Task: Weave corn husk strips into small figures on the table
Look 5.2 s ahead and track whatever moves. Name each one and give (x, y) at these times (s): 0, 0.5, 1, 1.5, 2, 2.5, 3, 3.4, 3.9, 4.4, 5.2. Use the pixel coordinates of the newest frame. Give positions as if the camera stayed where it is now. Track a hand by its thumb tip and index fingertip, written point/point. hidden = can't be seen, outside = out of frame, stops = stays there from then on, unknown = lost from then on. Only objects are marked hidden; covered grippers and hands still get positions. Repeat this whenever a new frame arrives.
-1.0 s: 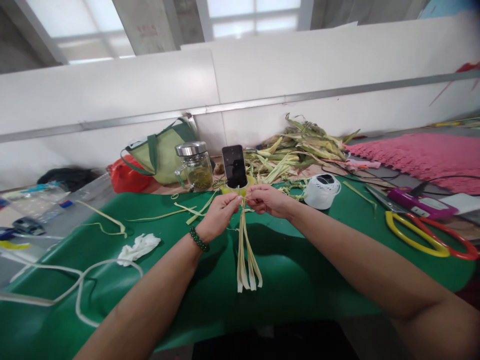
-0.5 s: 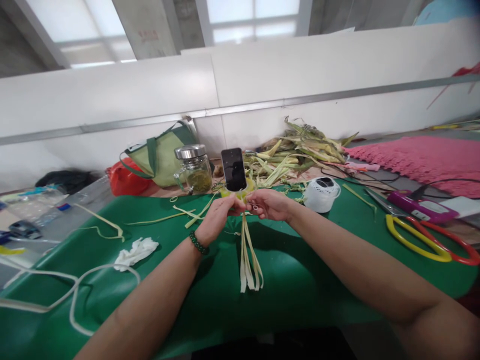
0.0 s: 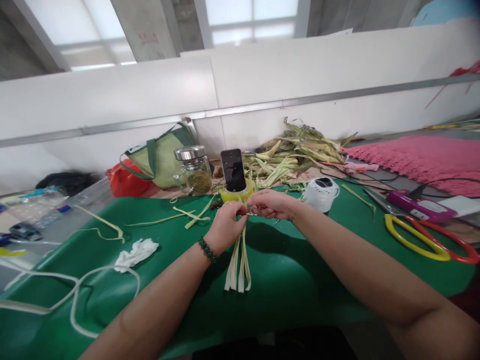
bundle of pale corn husk strips: (241, 249) (246, 247) (254, 234) (257, 238) (254, 238) (251, 240) (250, 235) stops
left hand: (244, 215)/(247, 215) (245, 210)/(246, 217) (237, 202)/(236, 205) (239, 199)/(237, 205) (239, 197)/(234, 203) (243, 205)/(238, 205) (240, 199)/(241, 206) (242, 197)/(241, 204) (241, 205)/(239, 208) (234, 194)/(233, 200) (241, 201)/(237, 207)
right hand: (247, 206)/(252, 206) (254, 196)/(251, 191) (255, 208)/(254, 210) (245, 211)/(240, 212) (240, 205)/(241, 213) (239, 202)/(243, 207) (240, 199)/(243, 204) stops

